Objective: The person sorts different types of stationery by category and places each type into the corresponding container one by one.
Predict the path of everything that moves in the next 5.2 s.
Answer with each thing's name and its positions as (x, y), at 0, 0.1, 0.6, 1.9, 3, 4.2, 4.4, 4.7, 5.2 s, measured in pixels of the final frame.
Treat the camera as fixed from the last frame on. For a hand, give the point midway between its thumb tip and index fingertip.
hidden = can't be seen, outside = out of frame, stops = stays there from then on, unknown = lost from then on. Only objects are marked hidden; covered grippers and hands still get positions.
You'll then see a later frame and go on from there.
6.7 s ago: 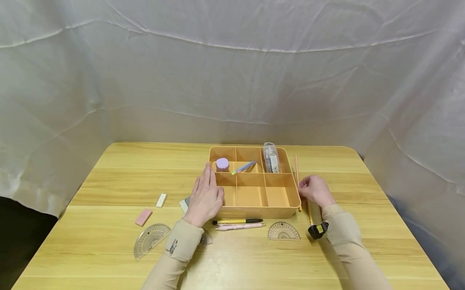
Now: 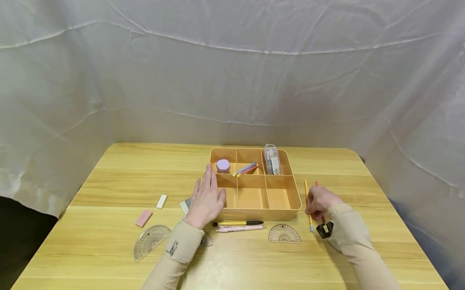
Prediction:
yellow pencil with blue eraser: (309, 205) (307, 204) (306, 202) (305, 201) (305, 200) (307, 171) (303, 167) (291, 169) (273, 173)
right hand: (310, 212) (309, 210) (309, 206) (308, 206) (308, 207) (311, 180) (309, 174) (297, 174) (276, 175)

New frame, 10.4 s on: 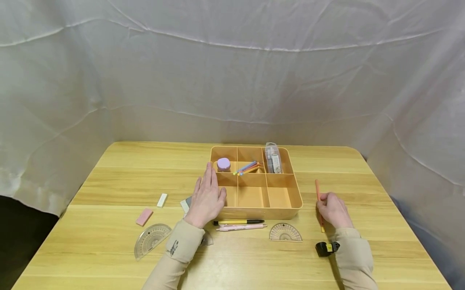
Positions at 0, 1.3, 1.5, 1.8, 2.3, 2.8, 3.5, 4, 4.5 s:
coral red pencil with yellow eraser: (320, 205) (318, 207) (318, 206) (318, 205) (318, 203) (320, 198) (320, 177) (307, 166) (299, 167)
right hand: (322, 200) (318, 205) (318, 206) (318, 205) (319, 203) (317, 196) (319, 179) (310, 173) (305, 172)

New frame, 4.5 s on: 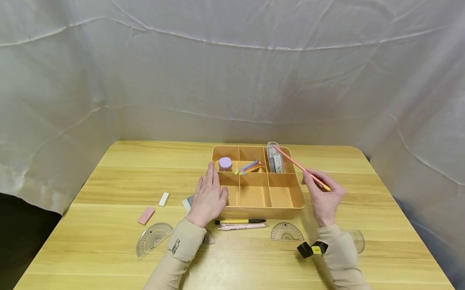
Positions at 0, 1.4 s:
coral red pencil with yellow eraser: (301, 167) (263, 172)
right hand: (307, 171) (263, 175)

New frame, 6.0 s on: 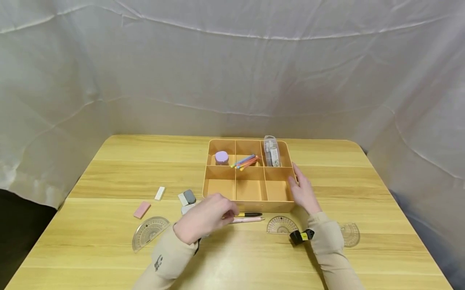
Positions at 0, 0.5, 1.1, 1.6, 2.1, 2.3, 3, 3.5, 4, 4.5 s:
left hand: (235, 218) (238, 221) (234, 221) (235, 221) (234, 223) (232, 223) (233, 225) (234, 229) (233, 228) (237, 221)

